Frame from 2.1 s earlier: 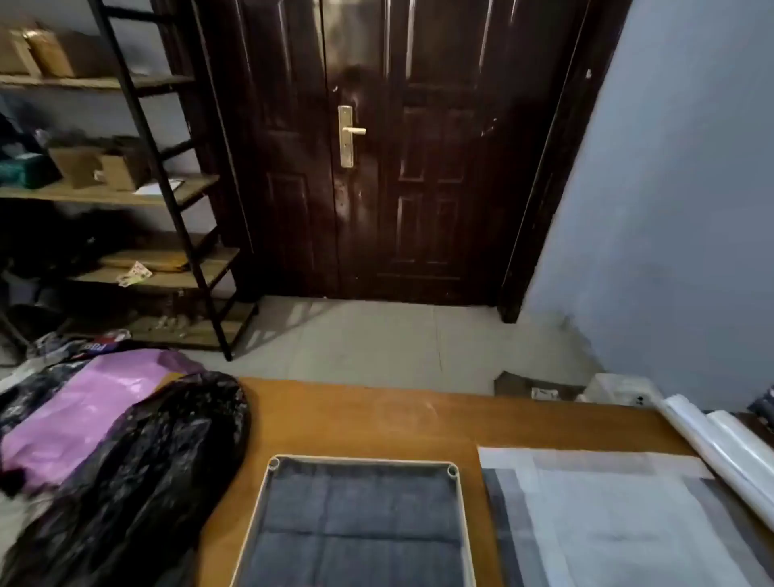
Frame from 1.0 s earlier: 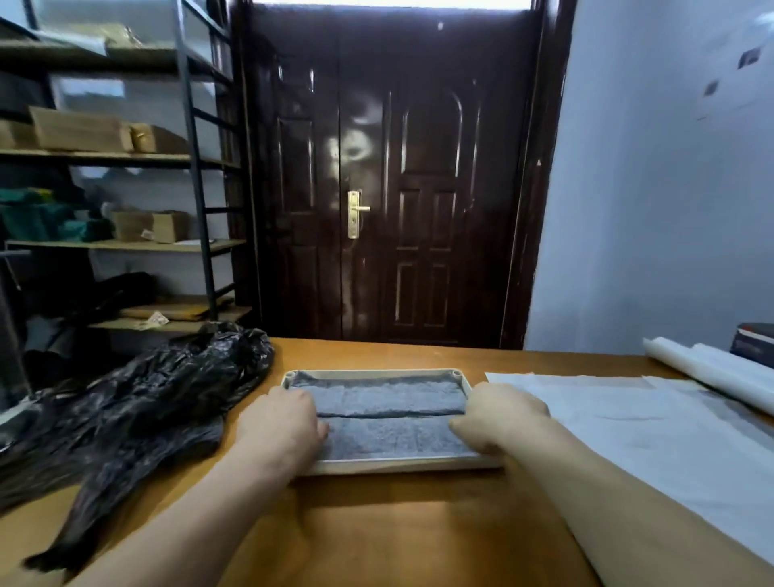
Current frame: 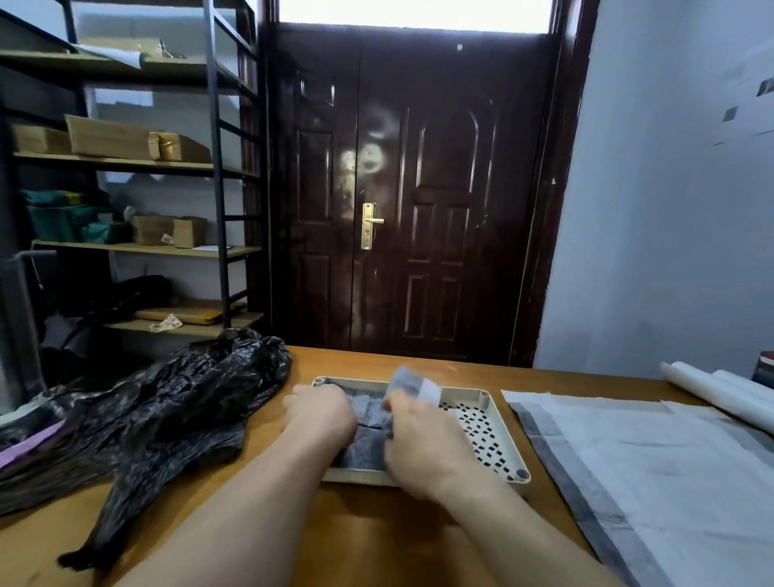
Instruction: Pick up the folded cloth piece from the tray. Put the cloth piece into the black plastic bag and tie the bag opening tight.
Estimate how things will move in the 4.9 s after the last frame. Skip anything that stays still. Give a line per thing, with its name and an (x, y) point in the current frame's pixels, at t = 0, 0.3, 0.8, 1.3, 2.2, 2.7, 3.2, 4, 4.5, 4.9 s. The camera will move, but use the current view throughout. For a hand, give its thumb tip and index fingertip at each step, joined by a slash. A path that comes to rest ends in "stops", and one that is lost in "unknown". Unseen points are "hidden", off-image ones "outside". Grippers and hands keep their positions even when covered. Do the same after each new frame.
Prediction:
gray cloth pad with white edges: (377, 421) (375, 423) (396, 429) (403, 422) (411, 409) (423, 411) (287, 473) (328, 432) (309, 411) (208, 417)
black plastic bag: (169, 418) (169, 418) (169, 418) (169, 418) (169, 418) (169, 418) (169, 418) (169, 418) (233, 383) (250, 373)
left hand: (335, 433)/(316, 406) (337, 441)/(326, 414) (413, 368)/(421, 371) (387, 427)/(400, 422) (386, 396)/(374, 402) (406, 388)/(392, 395) (20, 451)/outside outside (157, 363)/(151, 370) (157, 354)/(162, 351)
right hand: (395, 434)/(387, 404) (383, 442)/(390, 421) (386, 454)/(386, 442) (453, 454)/(416, 413) (437, 368)/(436, 396) (410, 398)/(420, 405) (234, 472)/(205, 446) (256, 412)/(262, 404) (263, 398)/(276, 392) (199, 404)/(199, 412)

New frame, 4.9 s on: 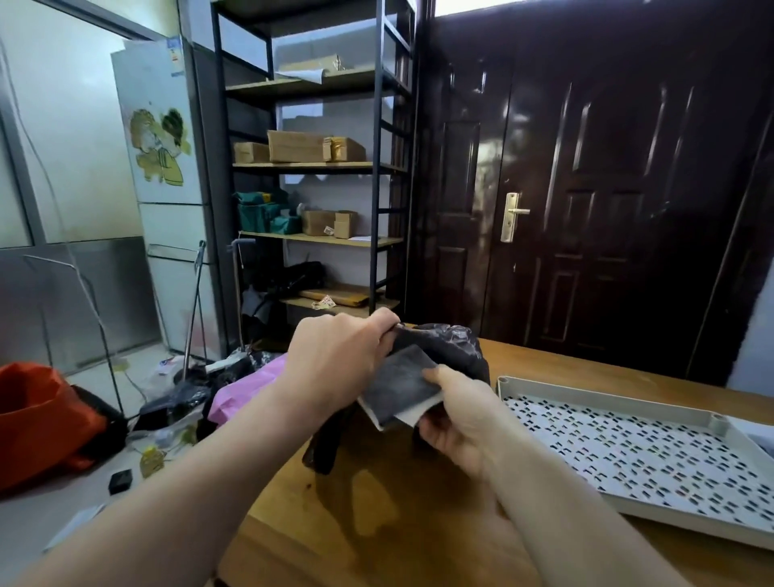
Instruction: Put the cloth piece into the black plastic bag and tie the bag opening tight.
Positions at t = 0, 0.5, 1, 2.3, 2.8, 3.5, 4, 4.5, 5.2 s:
black plastic bag: (435, 353) (410, 350) (384, 376) (395, 369) (412, 394) (412, 395) (418, 376) (411, 383) (393, 387)
left hand: (399, 324)/(392, 323) (383, 361)/(369, 362) (284, 542)/(326, 419) (345, 376)/(362, 383) (388, 355)/(408, 348) (406, 347)/(415, 371) (412, 372)/(418, 371) (390, 345)/(392, 349) (344, 351)/(356, 349)
right hand: (419, 373)/(416, 381) (397, 389)/(388, 391) (461, 426)/(467, 429) (478, 313)/(463, 335) (413, 365)/(391, 364) (431, 351)/(406, 368) (418, 392)/(409, 351) (415, 378)/(413, 349) (444, 360)/(424, 371)

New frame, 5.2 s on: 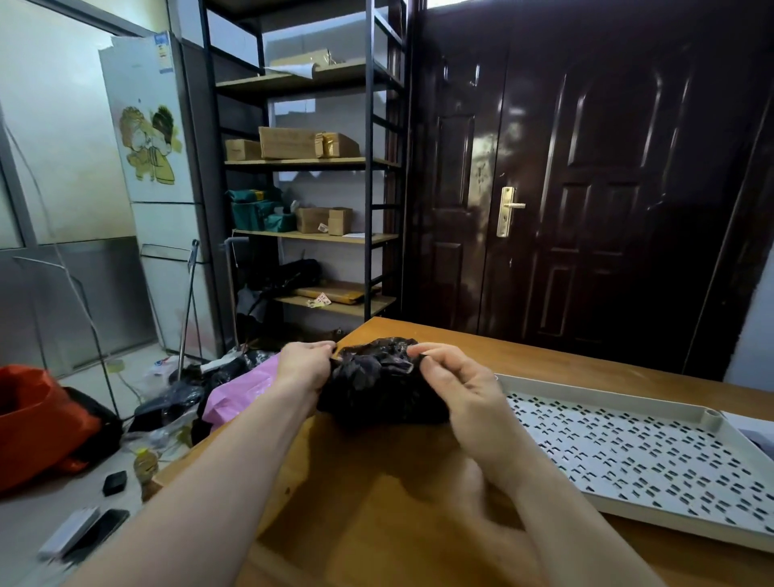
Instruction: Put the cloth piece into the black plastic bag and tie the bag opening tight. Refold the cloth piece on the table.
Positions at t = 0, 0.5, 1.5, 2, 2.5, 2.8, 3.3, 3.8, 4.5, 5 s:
gray and white cloth sheet: (752, 433) (752, 433) (752, 433) (752, 433) (752, 433) outside outside outside outside outside
black plastic bag: (381, 385) (386, 397) (395, 388) (446, 387) (560, 383) (560, 383) hidden hidden hidden hidden
left hand: (329, 349)/(342, 347) (334, 330)/(338, 313) (439, 383)/(417, 361) unknown
right hand: (426, 358)/(405, 369) (402, 353)/(408, 324) (523, 298)/(509, 283) unknown

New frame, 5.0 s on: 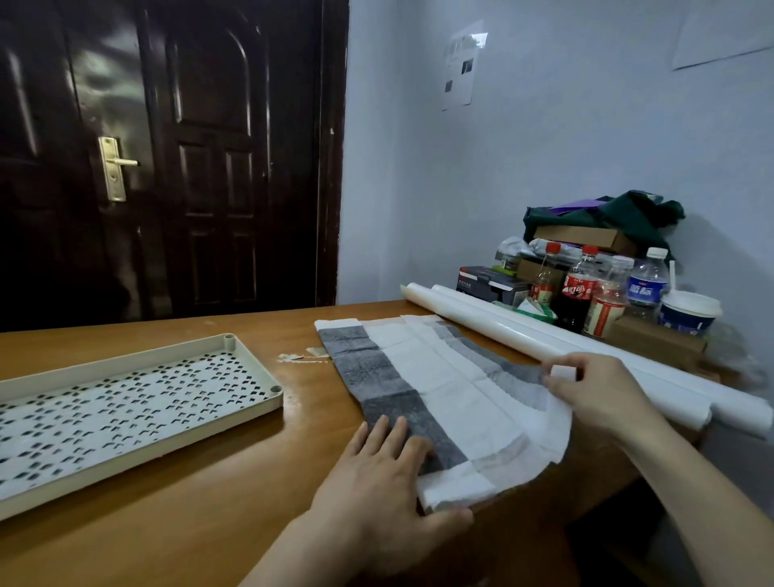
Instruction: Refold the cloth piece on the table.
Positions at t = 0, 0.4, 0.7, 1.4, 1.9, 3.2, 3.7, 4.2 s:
gray and white cloth sheet: (441, 399) (417, 404) (416, 409) (402, 394) (409, 393) (415, 428) (428, 428) (442, 427)
left hand: (474, 510)/(437, 440) (469, 515)/(439, 447) (452, 559)/(418, 503) (388, 400)/(359, 368) (488, 502)/(455, 434) (397, 487)/(368, 412) unknown
right hand: (545, 373)/(540, 366) (501, 447)/(473, 443) (519, 561)/(476, 453) (488, 404)/(493, 419) (502, 428)/(503, 430) (492, 392)/(495, 390) unknown

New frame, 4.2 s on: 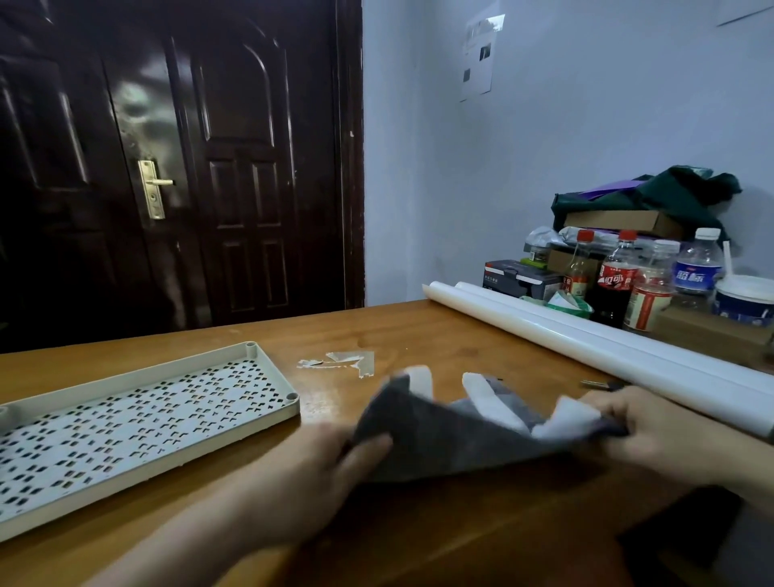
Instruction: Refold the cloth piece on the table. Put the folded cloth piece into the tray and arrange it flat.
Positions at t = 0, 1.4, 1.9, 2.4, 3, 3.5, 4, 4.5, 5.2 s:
gray and white cloth sheet: (466, 433) (161, 416) (155, 437) (160, 448) (145, 451) (135, 465) (146, 461) (160, 449) (162, 436)
white perforated plastic tray: (139, 426) (139, 426) (139, 426) (120, 461) (45, 467) stops
left hand: (391, 417)/(402, 447) (35, 397)/(21, 419) outside (99, 437)/(61, 427) (23, 528)/(59, 427) outside/(23, 454) (140, 451)/(134, 413) (147, 434)/(98, 406) (132, 427)/(102, 404)
right hand: (582, 458)/(556, 444) (229, 350)/(250, 357) (243, 369)/(260, 370) (218, 398)/(231, 358) (202, 448)/(215, 379) (240, 478)/(233, 398) (149, 463)/(160, 422) (149, 442)/(213, 388) (168, 436)/(210, 388)

